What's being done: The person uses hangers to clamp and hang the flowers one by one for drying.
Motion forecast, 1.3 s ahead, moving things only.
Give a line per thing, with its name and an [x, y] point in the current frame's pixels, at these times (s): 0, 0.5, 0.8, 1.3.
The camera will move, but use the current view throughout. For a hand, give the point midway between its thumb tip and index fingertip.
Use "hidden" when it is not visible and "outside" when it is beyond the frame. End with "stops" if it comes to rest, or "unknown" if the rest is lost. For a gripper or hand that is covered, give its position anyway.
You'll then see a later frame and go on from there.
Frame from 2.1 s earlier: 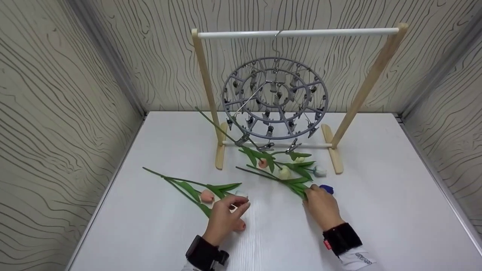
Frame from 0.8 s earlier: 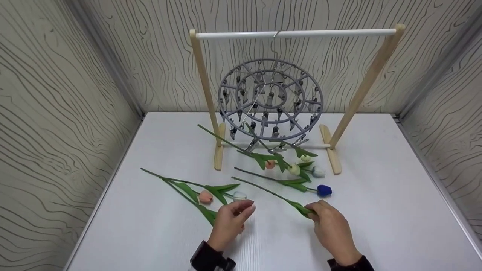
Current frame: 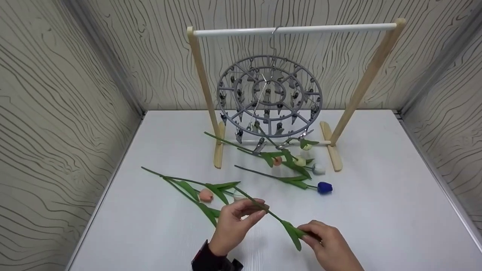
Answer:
right hand: [302, 240] [303, 242] [332, 191] [334, 120]

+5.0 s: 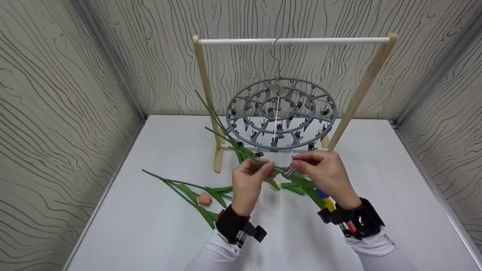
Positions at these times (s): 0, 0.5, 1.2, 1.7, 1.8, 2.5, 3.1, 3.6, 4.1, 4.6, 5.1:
yellow tulip: [291, 176] [290, 169] [279, 153] [283, 155] [283, 155] [295, 146] stops
dark blue tulip: [288, 186] [288, 186] [288, 186] [288, 186] [288, 186] [288, 186] [288, 186] [288, 186] [285, 181] [283, 186] [283, 198]
round gray clip hanger: [281, 113] [278, 107] [275, 102] stops
left hand: [277, 170] [275, 167] [260, 181] [257, 183] [256, 183] [240, 188] [228, 194] [249, 210] [261, 216] stops
right hand: [298, 168] [294, 163] [286, 157] [288, 156] [289, 156] [318, 163] [324, 205] [315, 203] [308, 196] [315, 202] [313, 221]

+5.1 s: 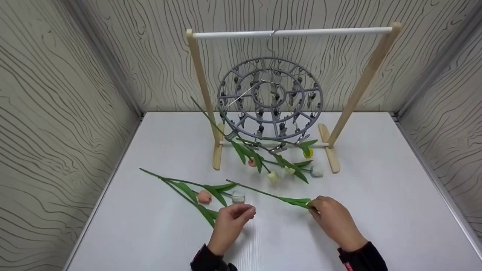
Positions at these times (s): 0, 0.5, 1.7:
dark blue tulip: [284, 199] [277, 214] [276, 212]
left hand: [261, 215] [263, 208] [263, 205]
right hand: [315, 217] [304, 236] [316, 209]

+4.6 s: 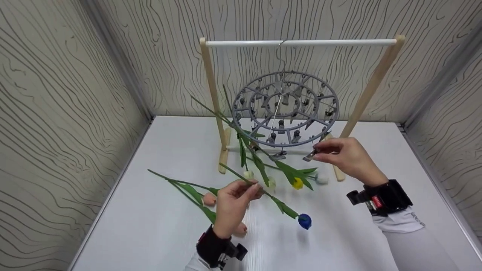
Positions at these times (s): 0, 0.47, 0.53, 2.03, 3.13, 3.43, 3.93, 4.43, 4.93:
dark blue tulip: [274, 199] [273, 187] [273, 186] [275, 177] [268, 165] [266, 162] [264, 157] [265, 156] [268, 161]
round gray clip hanger: [285, 108] [288, 112] [287, 112] [285, 114] [285, 104] [284, 102] [282, 98] [282, 97] [286, 103]
left hand: [264, 192] [262, 181] [261, 180] [259, 170] [228, 179] [226, 179] [224, 181] stops
right hand: [319, 160] [306, 168] [304, 169] [278, 170] [269, 160] [267, 156] [265, 151] [265, 147] [270, 155]

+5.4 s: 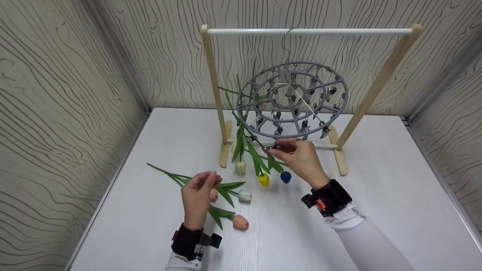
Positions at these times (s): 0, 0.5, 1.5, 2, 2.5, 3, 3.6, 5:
dark blue tulip: [269, 155] [265, 167] [260, 162] [266, 160] [281, 154] stops
pale blue tulip: [324, 169] [324, 169] [324, 169] [324, 169] [324, 169] [324, 169] [294, 166] [299, 209]
left hand: [222, 180] [220, 181] [217, 181] [216, 178] [217, 179] [233, 188] [245, 195] [261, 201]
right hand: [278, 154] [273, 162] [264, 157] [272, 155] [298, 167] [314, 174] [308, 176] [310, 220]

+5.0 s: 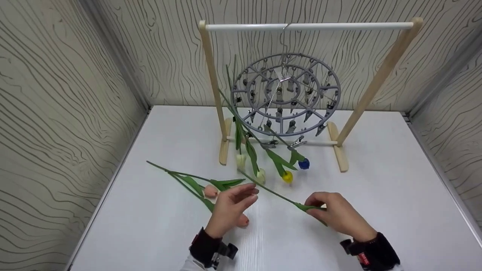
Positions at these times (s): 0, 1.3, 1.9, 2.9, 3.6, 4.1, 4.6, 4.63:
pale blue tulip: [299, 205] [306, 209] [308, 212] [322, 192] [341, 184] [320, 171] [312, 158] [313, 157]
round gray clip hanger: [286, 94] [286, 94] [284, 95] [293, 98] [298, 104] [294, 102] [290, 95] [290, 95]
left hand: [262, 198] [275, 195] [275, 194] [280, 170] [284, 159] [283, 154] [272, 157] [271, 158]
right hand: [311, 216] [332, 123] [329, 133] [323, 150] [309, 162] [304, 161] [302, 155] [302, 155]

